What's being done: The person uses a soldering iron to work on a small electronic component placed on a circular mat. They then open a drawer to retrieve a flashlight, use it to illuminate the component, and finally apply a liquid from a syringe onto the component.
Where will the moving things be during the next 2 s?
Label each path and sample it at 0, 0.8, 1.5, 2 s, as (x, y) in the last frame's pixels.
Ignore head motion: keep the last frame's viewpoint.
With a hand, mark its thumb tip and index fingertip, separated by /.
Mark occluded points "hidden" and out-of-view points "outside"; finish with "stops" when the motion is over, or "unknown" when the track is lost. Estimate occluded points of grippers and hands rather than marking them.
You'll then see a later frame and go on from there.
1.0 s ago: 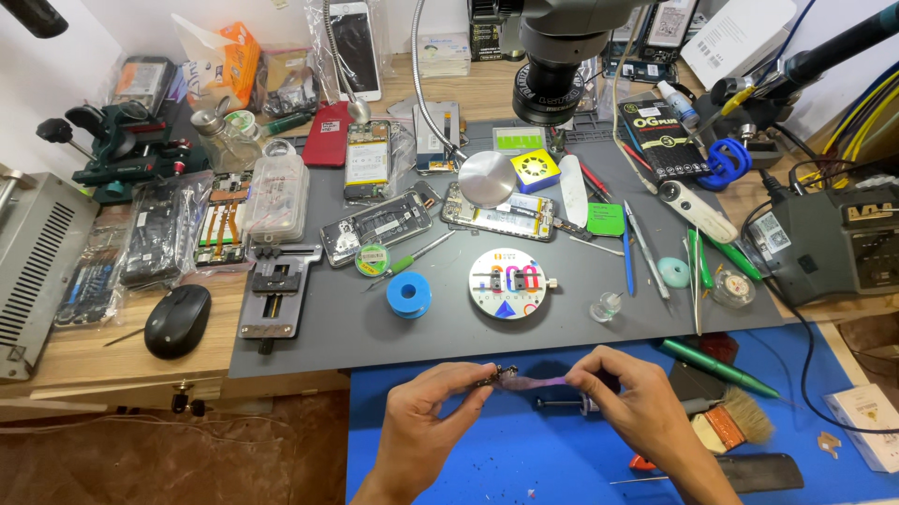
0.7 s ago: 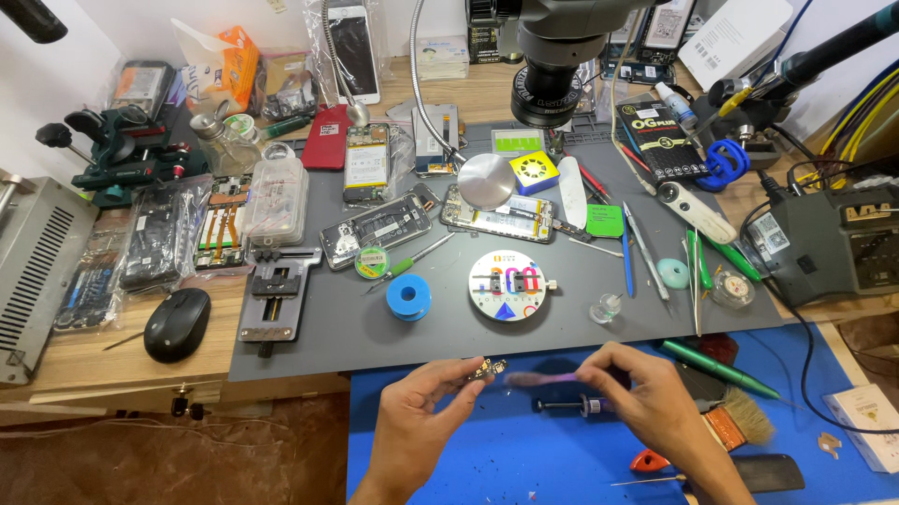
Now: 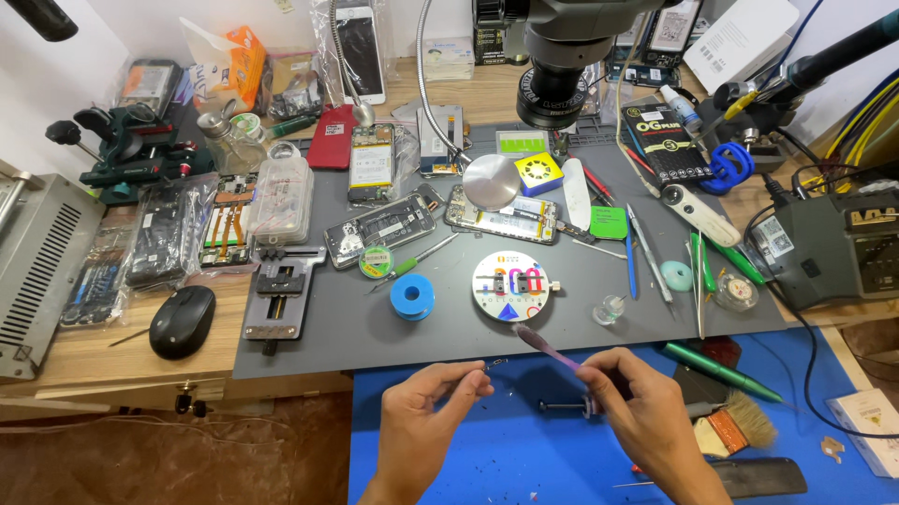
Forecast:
small circuit board: (493, 365) (522, 389) (513, 398) (514, 398)
pink toothbrush: (560, 358) (588, 424) (571, 435) (571, 437)
small clear needle-tip bottle: (608, 310) (586, 376) (573, 383) (574, 382)
left hand: (478, 378)/(485, 366) (506, 399)/(514, 388) (509, 406)/(516, 393) (510, 407)/(519, 394)
right hand: (590, 369)/(589, 378) (615, 370)/(594, 355) (626, 374)/(581, 369) (629, 373)/(582, 371)

